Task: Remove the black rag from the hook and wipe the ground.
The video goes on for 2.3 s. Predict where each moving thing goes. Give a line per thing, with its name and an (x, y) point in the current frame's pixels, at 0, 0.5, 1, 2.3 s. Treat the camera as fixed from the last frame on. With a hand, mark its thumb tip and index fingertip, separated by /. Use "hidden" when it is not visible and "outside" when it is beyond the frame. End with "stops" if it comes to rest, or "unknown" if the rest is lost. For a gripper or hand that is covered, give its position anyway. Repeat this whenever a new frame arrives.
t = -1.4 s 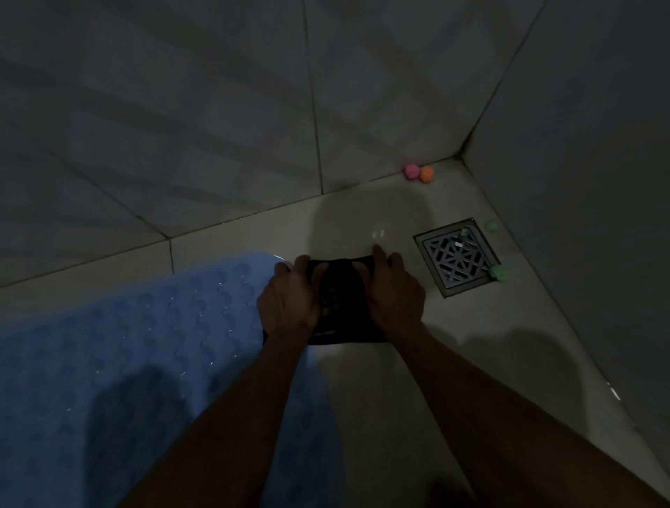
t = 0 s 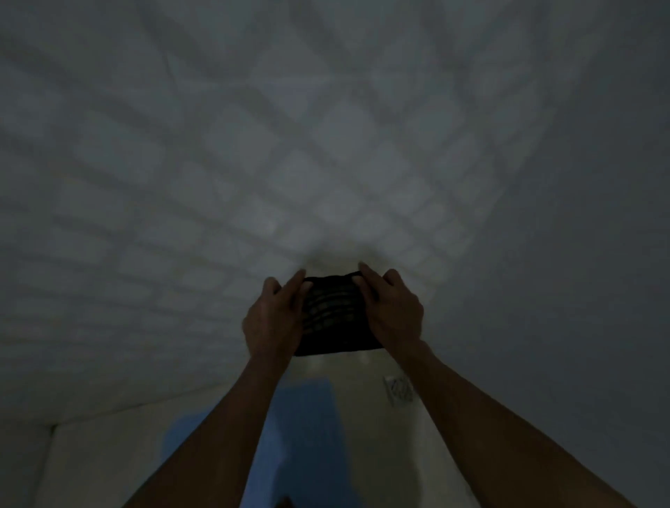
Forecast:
black striped rag: (335, 314) (497, 159) outside outside
left hand: (305, 286)/(301, 271) (454, 84)/(433, 65) unknown
right hand: (360, 279)/(361, 267) (563, 72)/(552, 46) outside outside

